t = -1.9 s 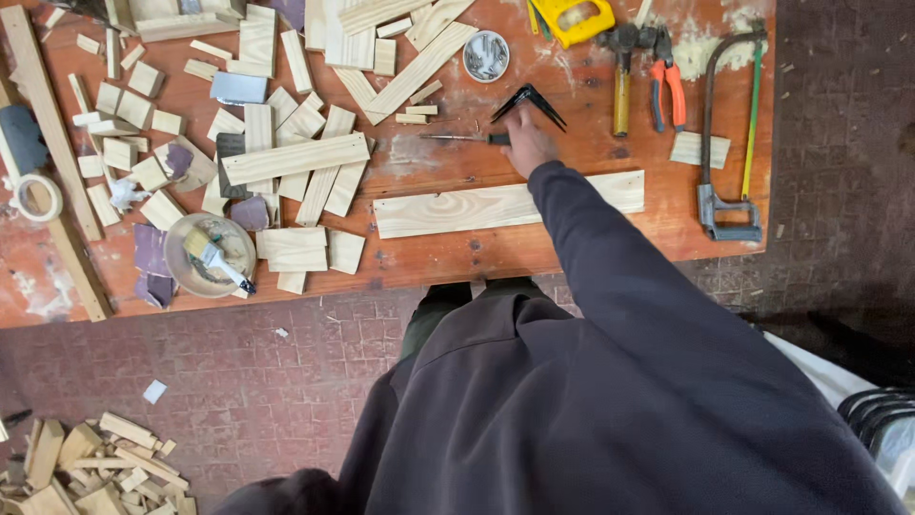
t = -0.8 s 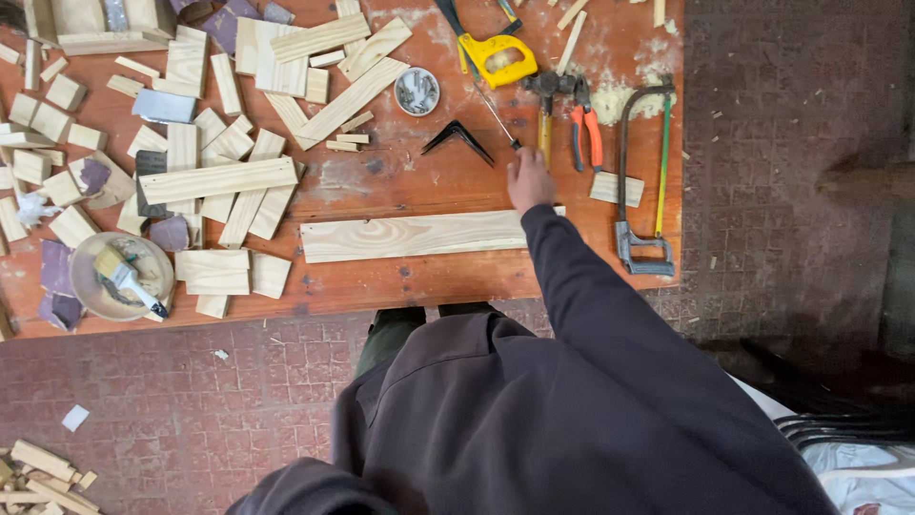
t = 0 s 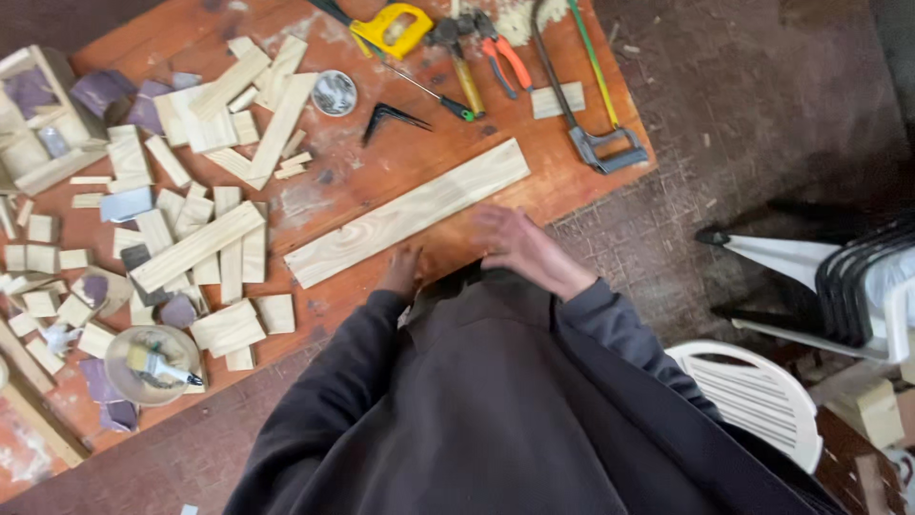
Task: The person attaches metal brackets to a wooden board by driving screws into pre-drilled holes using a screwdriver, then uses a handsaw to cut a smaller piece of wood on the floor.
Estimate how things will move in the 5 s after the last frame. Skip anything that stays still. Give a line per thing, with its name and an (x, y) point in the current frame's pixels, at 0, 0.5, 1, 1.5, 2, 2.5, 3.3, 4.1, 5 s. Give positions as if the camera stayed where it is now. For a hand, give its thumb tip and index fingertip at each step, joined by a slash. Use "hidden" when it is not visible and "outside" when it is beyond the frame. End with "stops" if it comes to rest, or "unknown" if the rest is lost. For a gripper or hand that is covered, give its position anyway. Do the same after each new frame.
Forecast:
hacksaw with gray handle: (582, 89) (582, 89) (689, 61) (755, 77) (785, 67) (759, 61) (626, 38) (590, 71) (585, 80)
small rectangular wood block: (558, 100) (558, 100) (558, 100) (579, 99) (599, 113) (633, 106) (547, 133) stops
left hand: (430, 270)/(422, 242) (458, 275)/(457, 265) (541, 185)/(533, 167) (569, 124)/(563, 100) (574, 139)/(590, 113) (606, 131)/(607, 102) (538, 138)/(511, 125) (488, 300)/(482, 292) (407, 357)/(407, 354)
right hand: (523, 205)/(479, 208) (589, 170)/(602, 154) (704, 99)/(712, 106) (782, 112)/(783, 136) (804, 105)/(801, 132) (767, 98)/(775, 122) (628, 128)/(643, 126) (601, 157)/(609, 145) (568, 316)/(567, 297)

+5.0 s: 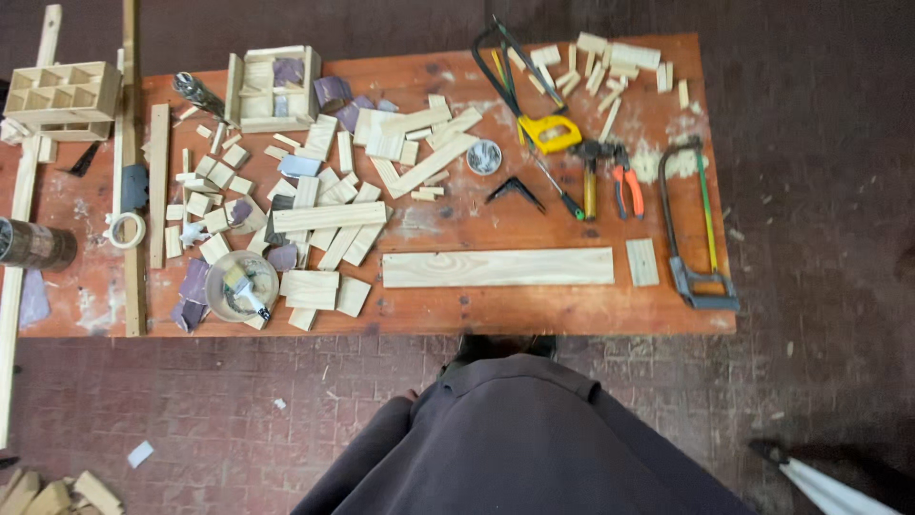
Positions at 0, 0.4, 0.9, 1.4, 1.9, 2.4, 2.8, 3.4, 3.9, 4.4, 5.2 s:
hacksaw with gray handle: (692, 229) (692, 229) (692, 229) (692, 229) (692, 229) (692, 229) (673, 220) (760, 203) (869, 240) (833, 235) (819, 238)
small rectangular wood block: (642, 262) (642, 262) (642, 262) (642, 262) (642, 262) (642, 262) (642, 262) (678, 259) (727, 269) (745, 263) (739, 264)
left hand: (428, 399)/(429, 397) (448, 357)/(445, 355) (416, 248)/(462, 217) (416, 246)/(451, 218) (490, 295)/(474, 244) (541, 319)/(543, 306) (623, 282)/(612, 264) (658, 283)/(645, 260) (682, 292)/(693, 268) (705, 283)/(713, 272) (708, 290)/(710, 274)
right hand: (600, 435)/(605, 418) (587, 383)/(586, 372) (638, 235)/(574, 202) (631, 232)/(579, 206) (525, 310)/(537, 233) (622, 324)/(654, 291) (665, 307)/(677, 291) (739, 283)/(761, 297) (870, 282)/(871, 304) (829, 275)/(832, 296) (816, 280)/(816, 299)

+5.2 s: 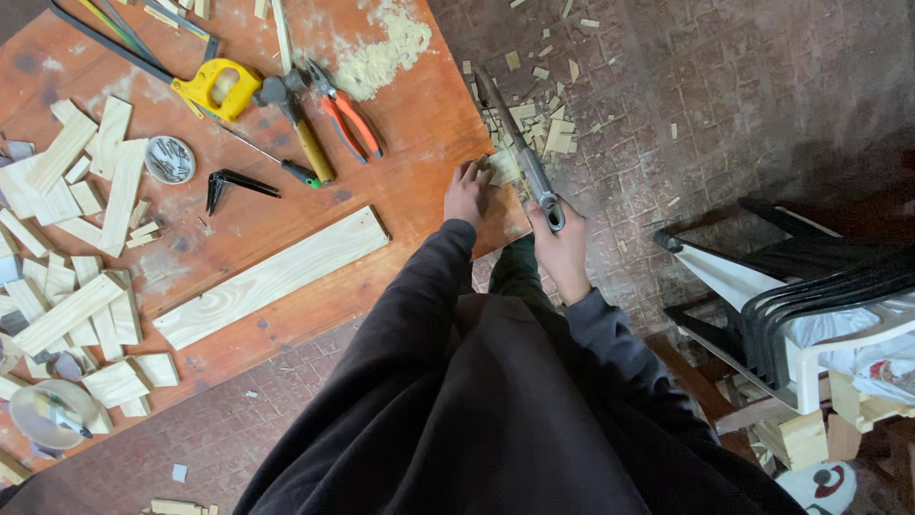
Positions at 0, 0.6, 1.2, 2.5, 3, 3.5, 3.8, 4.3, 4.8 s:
hacksaw with gray handle: (520, 150) (523, 148) (525, 138) (524, 125) (492, 102) (503, 90) (512, 105) (504, 91) (511, 91)
small rectangular wood block: (499, 167) (503, 165) (507, 164) (500, 153) (491, 154) (500, 154) (505, 155) (503, 151) (501, 148)
left hand: (497, 191)/(491, 173) (489, 153)/(482, 145) (494, 134)/(481, 153) (475, 132)/(474, 148) stops
right hand: (533, 203)/(541, 221) (535, 203)/(543, 220) (533, 198)/(546, 222) (524, 177)/(528, 203) (510, 160)/(519, 193) (510, 138)/(513, 161) (516, 157)/(521, 185) (510, 139)/(520, 167) (517, 142)/(538, 177)

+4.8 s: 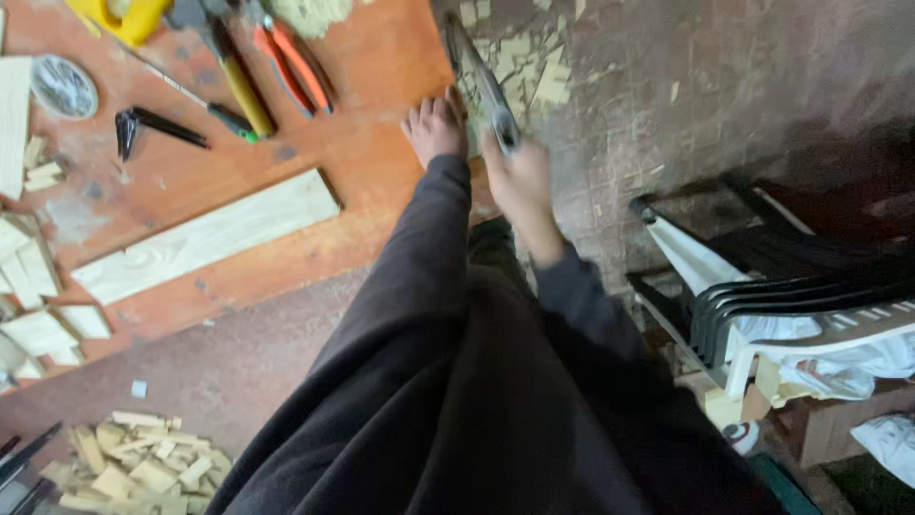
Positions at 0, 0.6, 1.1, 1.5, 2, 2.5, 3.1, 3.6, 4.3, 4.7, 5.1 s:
hacksaw with gray handle: (486, 86) (508, 148) (490, 113) (510, 142) (474, 100) (477, 88) (472, 75) (488, 100) (473, 66) (519, 154) (475, 66)
right hand: (490, 141)/(510, 182) (502, 196)/(505, 218) (491, 167)/(500, 204) (504, 182)/(513, 213) (487, 156)/(492, 179) (476, 138)/(487, 166) (476, 120)/(487, 145) (488, 152)/(496, 173) (478, 112)/(480, 127) (519, 216)/(520, 240) (479, 119)/(484, 147)

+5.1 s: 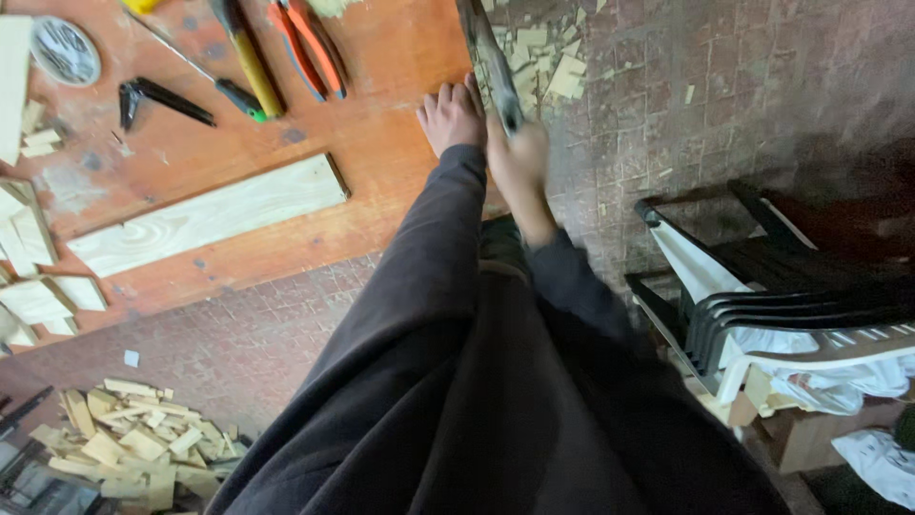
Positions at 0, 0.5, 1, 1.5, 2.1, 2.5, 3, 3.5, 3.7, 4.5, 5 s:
hacksaw with gray handle: (493, 60) (496, 70) (524, 113) (493, 69) (492, 78) (532, 154) (520, 137) (513, 128) (495, 73) (497, 83) (494, 82)
left hand: (469, 77)/(462, 102) (469, 84)/(461, 104) (466, 76)/(461, 98) (464, 77)/(460, 99) (466, 77)/(460, 101) (465, 73)/(460, 95) (467, 76)/(461, 94) (463, 78)/(459, 96) (467, 80)/(462, 100) (471, 95)/(462, 77) (461, 75)/(457, 92)
right hand: (493, 116)/(495, 145) (498, 121)/(498, 132) (517, 166)/(517, 189) (500, 101)/(492, 140) (507, 108)/(495, 150) (554, 189)/(529, 230) (528, 172)/(514, 212) (502, 177)/(509, 207) (491, 125)/(493, 145) (499, 137)/(496, 151) (489, 134)/(496, 166)

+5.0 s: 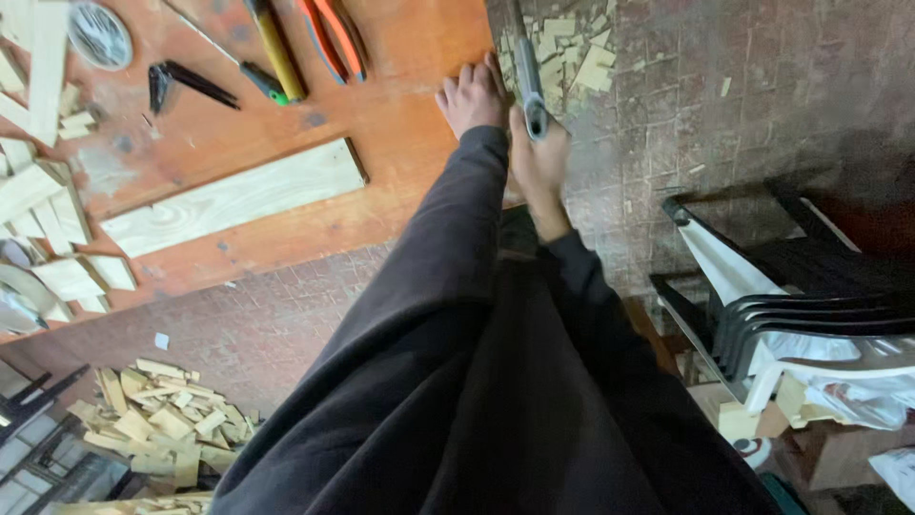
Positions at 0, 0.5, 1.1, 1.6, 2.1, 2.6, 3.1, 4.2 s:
hacksaw with gray handle: (525, 64) (527, 69) (550, 125) (541, 84) (557, 64) (535, 44) (539, 86) (538, 39)
right hand: (517, 119)/(524, 153) (519, 113)/(524, 147) (536, 166)/(537, 191) (534, 148)/(536, 156) (557, 117)/(553, 136) (522, 81)/(526, 127) (527, 119)/(536, 160) (527, 89)/(526, 119)

